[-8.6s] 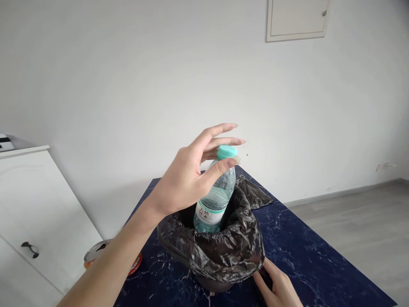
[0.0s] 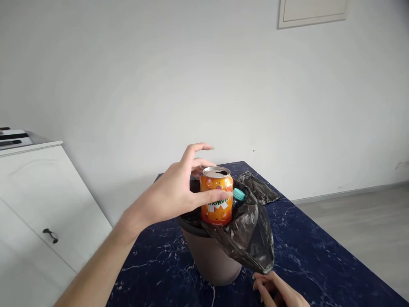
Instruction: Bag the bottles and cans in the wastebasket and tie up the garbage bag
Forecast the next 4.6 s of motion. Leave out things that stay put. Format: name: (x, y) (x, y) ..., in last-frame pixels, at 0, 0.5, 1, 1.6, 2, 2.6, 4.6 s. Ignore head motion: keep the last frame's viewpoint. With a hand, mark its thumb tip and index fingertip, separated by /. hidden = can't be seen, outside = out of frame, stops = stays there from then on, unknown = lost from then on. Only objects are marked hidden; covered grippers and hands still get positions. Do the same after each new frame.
orange Mirinda can: (217, 196) (224, 201) (221, 204) stops
black garbage bag with bottles and cans: hidden (244, 228) (240, 225) (228, 221) (229, 214) (219, 201) (243, 214)
left hand: (230, 195)/(214, 151) (248, 209)/(234, 165) (194, 175)/(195, 178) (182, 202)/(185, 208) (178, 190)/(180, 198) (164, 183)/(170, 187) (173, 170)/(175, 179)

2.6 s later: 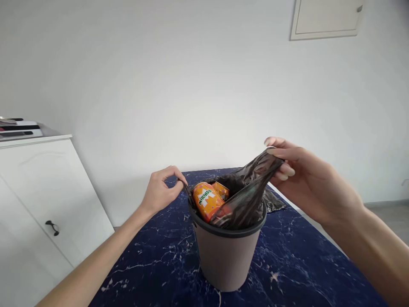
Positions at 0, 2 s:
black garbage bag with bottles and cans: (240, 203) (261, 218)
left hand: (179, 182)/(185, 187) (187, 170)/(187, 180)
right hand: (269, 149)/(268, 147) (274, 193)/(272, 166)

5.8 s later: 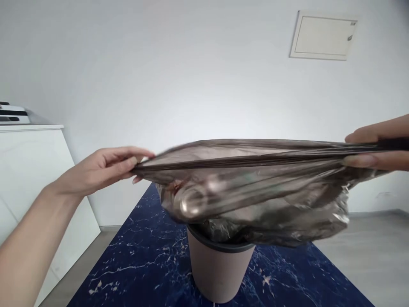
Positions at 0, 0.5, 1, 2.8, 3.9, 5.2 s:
black garbage bag with bottles and cans: (256, 192) (260, 181) (243, 191) (299, 245) (237, 257) (224, 275)
mauve wastebasket with dark rim: (219, 263) (219, 263) (219, 263) (194, 194) (192, 190) (192, 190)
left hand: (114, 137)/(113, 137) (154, 153)/(158, 158) (103, 132)/(175, 136) (200, 189)/(199, 183) (171, 220)/(177, 228) (234, 228)/(226, 236)

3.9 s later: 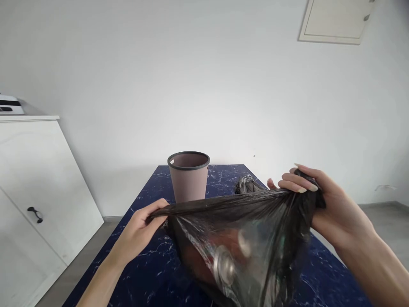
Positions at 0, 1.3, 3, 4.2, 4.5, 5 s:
black garbage bag with bottles and cans: (240, 247) (226, 265) (212, 281) (200, 269) (202, 277) (206, 278)
left hand: (171, 211)/(178, 219) (236, 218)/(227, 227) (220, 223)/(220, 212) (175, 216)/(175, 233) (189, 224)/(191, 250) (202, 243)/(206, 262)
right hand: (295, 165)/(316, 184) (242, 224)/(221, 207) (196, 233)/(187, 241) (231, 197)/(215, 203) (217, 203)/(207, 213) (203, 213)/(207, 231)

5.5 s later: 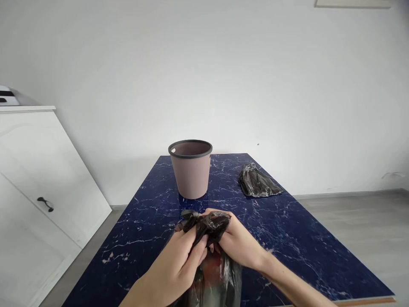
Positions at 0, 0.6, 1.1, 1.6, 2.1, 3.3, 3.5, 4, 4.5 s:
black garbage bag with bottles and cans: (211, 269) (214, 276) (204, 274) (209, 275) (199, 278) (199, 272) (198, 269) (207, 268) (304, 240)
left hand: (207, 237)/(209, 256) (210, 242)/(221, 235) (204, 235)/(201, 243) (206, 247)/(209, 239) (210, 212)/(216, 220) (185, 219)/(191, 217) (187, 215)/(193, 216) (174, 220)/(178, 216) (161, 244)/(164, 243)
right hand: (207, 228)/(209, 237) (203, 214)/(206, 233) (220, 239)/(213, 249) (227, 227)/(226, 241) (218, 228)/(208, 234) (241, 287)/(239, 282) (218, 261)/(209, 240) (218, 234)/(217, 239) (317, 211)/(317, 211)

